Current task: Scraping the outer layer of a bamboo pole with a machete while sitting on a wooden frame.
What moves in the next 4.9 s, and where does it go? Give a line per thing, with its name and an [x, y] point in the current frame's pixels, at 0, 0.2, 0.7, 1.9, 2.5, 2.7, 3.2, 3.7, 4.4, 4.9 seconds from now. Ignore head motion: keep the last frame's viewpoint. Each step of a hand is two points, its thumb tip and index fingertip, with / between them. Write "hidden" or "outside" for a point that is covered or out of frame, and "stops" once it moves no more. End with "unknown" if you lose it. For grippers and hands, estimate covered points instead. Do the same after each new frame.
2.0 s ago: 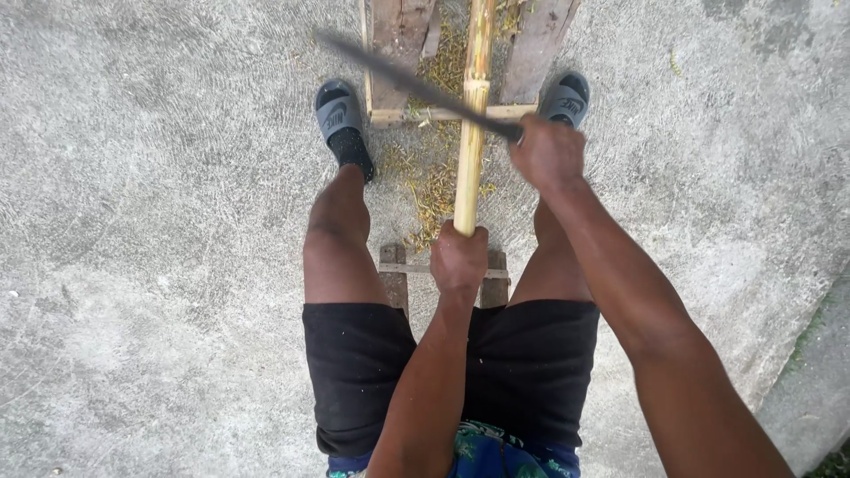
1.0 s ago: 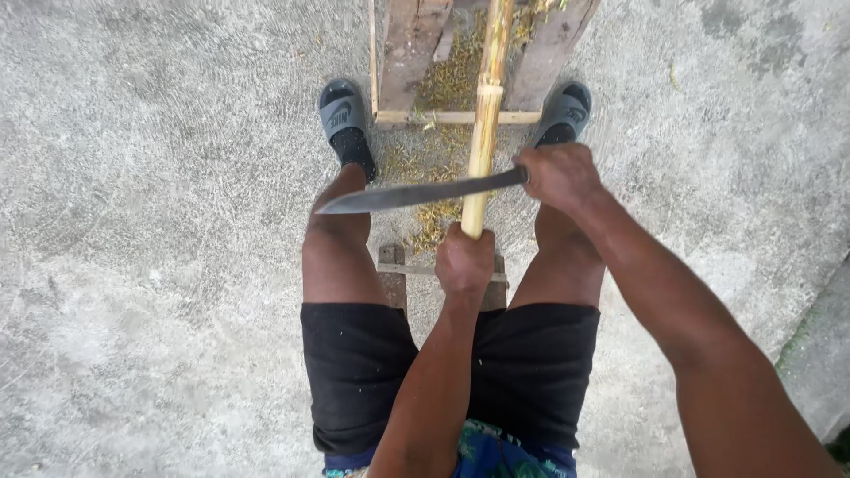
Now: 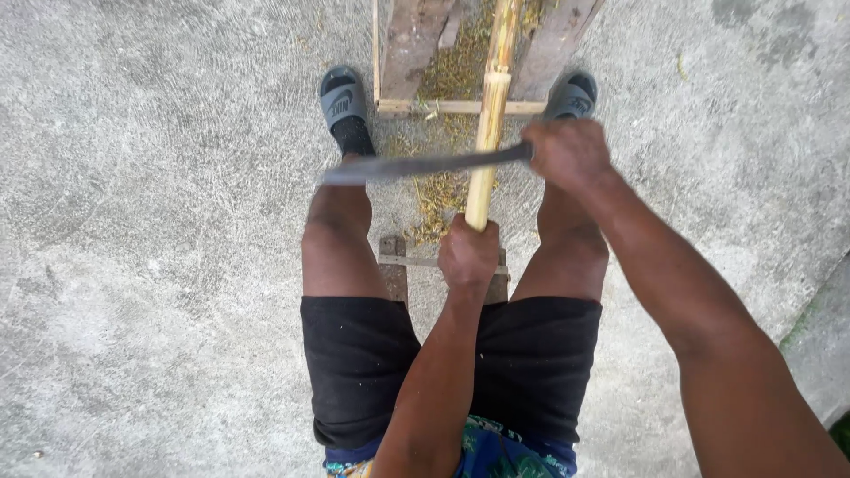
machete: [456, 162] [520, 31] [456, 118] [462, 97] [454, 137] [448, 142] [462, 101] [459, 133] [482, 65] [445, 194]
left hand: [489, 225]/[475, 227] [489, 225]/[477, 228] [485, 224]/[473, 211] [481, 225]/[469, 224] [480, 222]/[469, 218] [478, 220]/[460, 213] [481, 223]/[464, 216] [483, 220]/[467, 215] stops
right hand: [530, 153]/[530, 139] [566, 99]/[581, 91] [532, 152]/[541, 145] [516, 139]/[521, 140] [519, 151]/[517, 140] [517, 159]/[518, 153] [531, 132]/[536, 122] [526, 149]/[535, 142] [547, 118]/[557, 114] [526, 185]/[521, 174]

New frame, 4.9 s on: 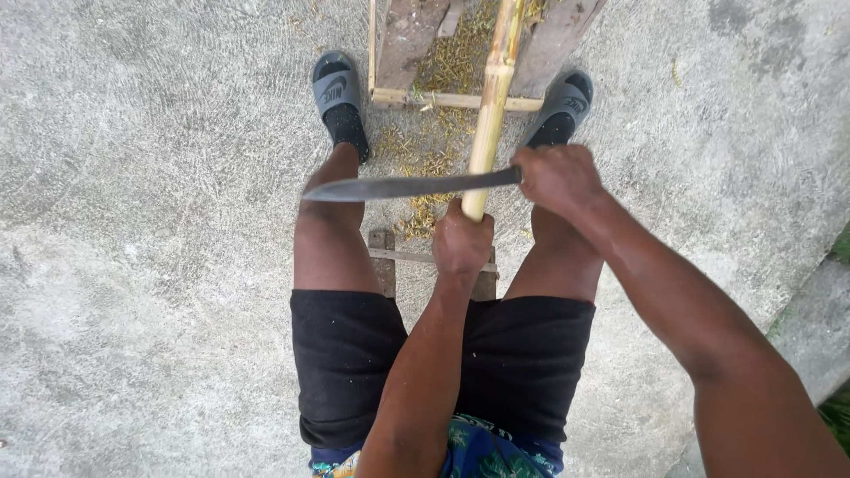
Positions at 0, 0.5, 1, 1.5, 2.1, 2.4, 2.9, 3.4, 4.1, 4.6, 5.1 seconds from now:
machete: [442, 185] [484, 46] [458, 107] [427, 164] [457, 85] [456, 79] [447, 113] [437, 157] [440, 134] [443, 149] [511, 47]
bamboo pole: [482, 159] [483, 158] [472, 161] [469, 152] [466, 158] [462, 163] [467, 158] [472, 147] [472, 156] [473, 165] [478, 158]
left hand: [486, 217]/[469, 210] [488, 218]/[470, 212] [480, 221]/[469, 206] [475, 223]/[475, 205] [481, 226]/[474, 214] [474, 220]/[453, 215] [471, 219]/[454, 219] [471, 222]/[456, 221] [474, 223]/[457, 223] [475, 223]/[458, 220] [481, 229]/[467, 228]
right hand: [525, 179]/[520, 166] [558, 110]/[567, 102] [519, 146]/[527, 150] [510, 156]/[515, 157] [530, 115]/[532, 104] [523, 142]/[523, 131] [531, 123]/[536, 116] [519, 159]/[520, 152] [522, 146]/[522, 143] [532, 136]/[533, 126] [556, 114]/[561, 106]

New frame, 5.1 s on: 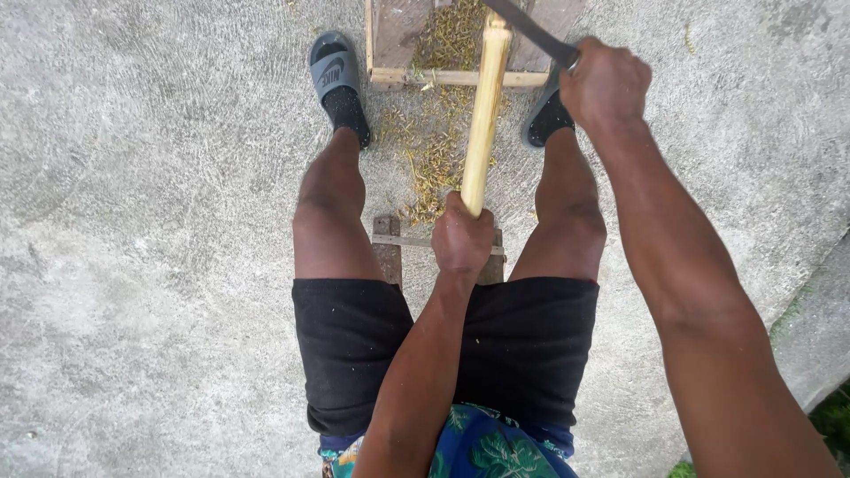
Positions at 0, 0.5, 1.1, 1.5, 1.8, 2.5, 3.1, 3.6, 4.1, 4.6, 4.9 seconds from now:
machete: [513, 16] [439, 164] [437, 142] [444, 137] [433, 181] [436, 151] [436, 113] [466, 31] [442, 133] [435, 138] [431, 144]
right hand: [562, 88]/[567, 78] [519, 143]/[526, 139] [518, 143]/[517, 134] [515, 162]/[520, 162] [521, 163]/[515, 158] [517, 136]/[518, 133] [515, 122]/[517, 119] [527, 80]/[542, 77] [524, 146]/[520, 136] [516, 132]/[516, 126] [520, 133]/[525, 132]

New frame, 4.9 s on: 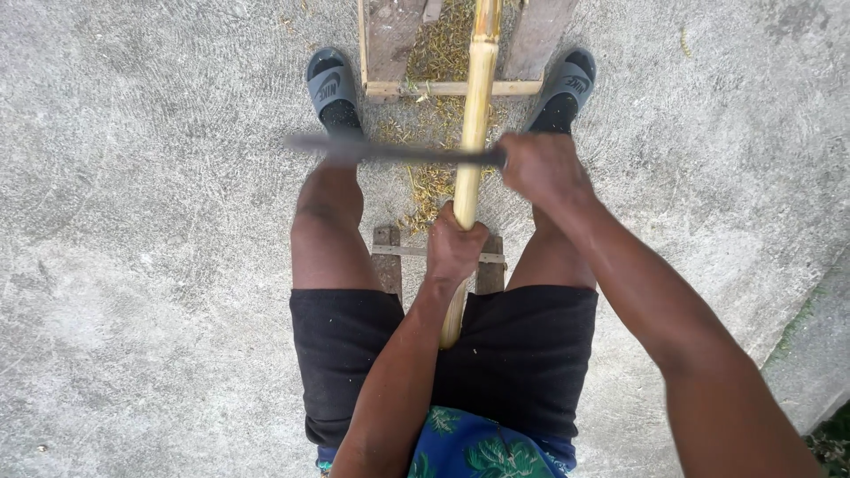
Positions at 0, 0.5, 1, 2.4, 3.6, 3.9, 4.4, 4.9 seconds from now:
machete: [429, 154] [456, 108] [465, 119] [477, 187] [480, 163] [488, 44] [471, 104] [471, 124]
left hand: [478, 225]/[468, 217] [482, 225]/[473, 217] [446, 147]/[428, 100] [452, 190]/[424, 183] [462, 167]/[431, 161] [465, 48]/[438, 28] [457, 103]/[426, 91] [453, 129]/[417, 127]
right hand: [516, 141]/[521, 140] [529, 139]/[539, 135] [519, 164]/[533, 162] [501, 195]/[529, 209] [507, 175]/[537, 190] [517, 62]/[539, 81] [496, 119]/[512, 140] [497, 133]/[506, 140]

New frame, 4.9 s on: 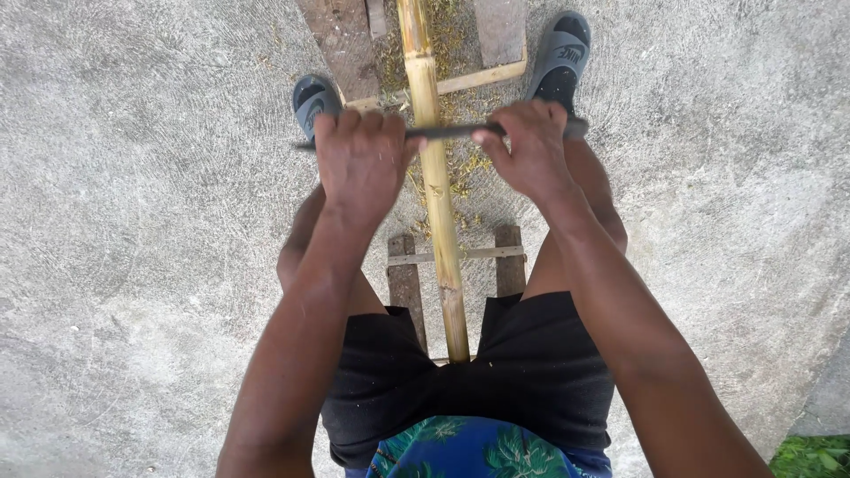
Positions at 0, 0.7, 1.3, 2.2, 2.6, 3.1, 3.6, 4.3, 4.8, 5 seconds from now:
machete: [445, 131] [429, 119] [415, 69] [455, 111] [439, 59] [468, 65] [468, 160] [464, 147] [453, 69] [453, 89]
bamboo pole: [434, 162] [434, 162] [434, 162] [432, 172] [451, 162] [447, 174] stops
left hand: [423, 142]/[386, 148] [412, 129]/[376, 131] [403, 79]/[362, 83] [485, 226]/[417, 194] [489, 216]/[479, 218] [426, 75]/[393, 58] [429, 165]/[399, 164] [434, 153]/[400, 153] [421, 82]/[385, 69] [430, 96]/[391, 89]
right hand: [475, 134]/[491, 137] [460, 125]/[478, 129] [460, 75]/[476, 81] [494, 132]/[512, 135] [486, 79]/[512, 92] [489, 74]/[525, 78] [480, 159]/[517, 169] [483, 148]/[513, 159] [483, 81]/[511, 89] [480, 100]/[507, 108]

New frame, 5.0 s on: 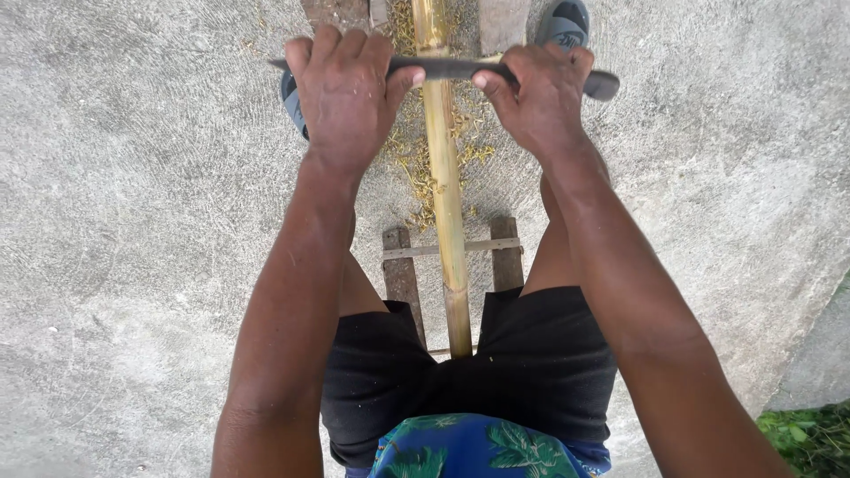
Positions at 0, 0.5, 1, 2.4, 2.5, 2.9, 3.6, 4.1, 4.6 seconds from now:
machete: [449, 68] [453, 104] [436, 60] [474, 217] [477, 234] [471, 54] [483, 247] [445, 62] [446, 122]
left hand: [427, 75]/[385, 68] [430, 107]/[385, 108] [418, 63]/[382, 43] [445, 230]/[414, 230] [450, 246]/[421, 243] [420, 67]/[389, 70] [451, 261]/[423, 255] [419, 68]/[384, 64] [421, 127]/[391, 125]
right hand: [477, 80]/[504, 90] [478, 106]/[504, 119] [470, 73]/[493, 85] [489, 219]/[516, 220] [492, 235]/[518, 232] [482, 56]/[518, 68] [492, 250]/[519, 243] [470, 69]/[493, 79] [468, 131]/[493, 138]

